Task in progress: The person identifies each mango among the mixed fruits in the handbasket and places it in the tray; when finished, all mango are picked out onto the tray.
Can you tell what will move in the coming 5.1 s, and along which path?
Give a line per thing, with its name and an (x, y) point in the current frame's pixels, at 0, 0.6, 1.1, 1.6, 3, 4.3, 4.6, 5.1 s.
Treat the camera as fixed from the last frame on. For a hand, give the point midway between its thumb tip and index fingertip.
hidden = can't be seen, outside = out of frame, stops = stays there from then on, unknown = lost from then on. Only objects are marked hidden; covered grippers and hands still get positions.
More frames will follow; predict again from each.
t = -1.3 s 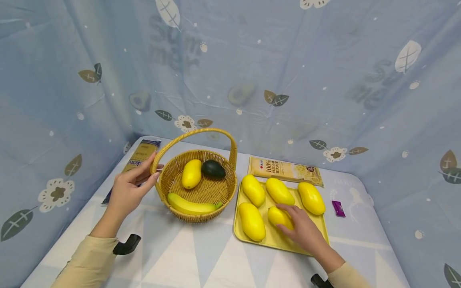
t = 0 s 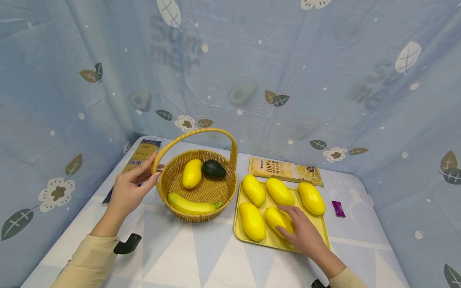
yellow mango: (192, 174) (192, 174) (192, 174) (192, 174) (184, 178) (190, 178) (199, 176) (233, 183)
right hand: (274, 218) (266, 204) (230, 184) (202, 170) (178, 175) (185, 176) (195, 174) (231, 182)

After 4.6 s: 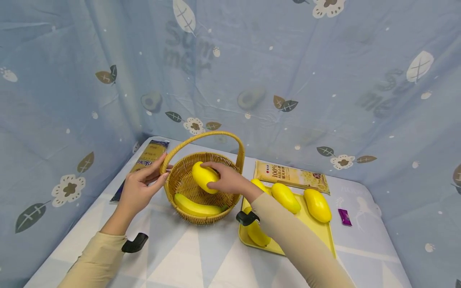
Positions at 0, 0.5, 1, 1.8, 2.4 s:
yellow mango: (206, 178) (240, 186) (286, 202) (320, 238) (320, 237)
right hand: (202, 175) (238, 185) (283, 203) (315, 237) (317, 237)

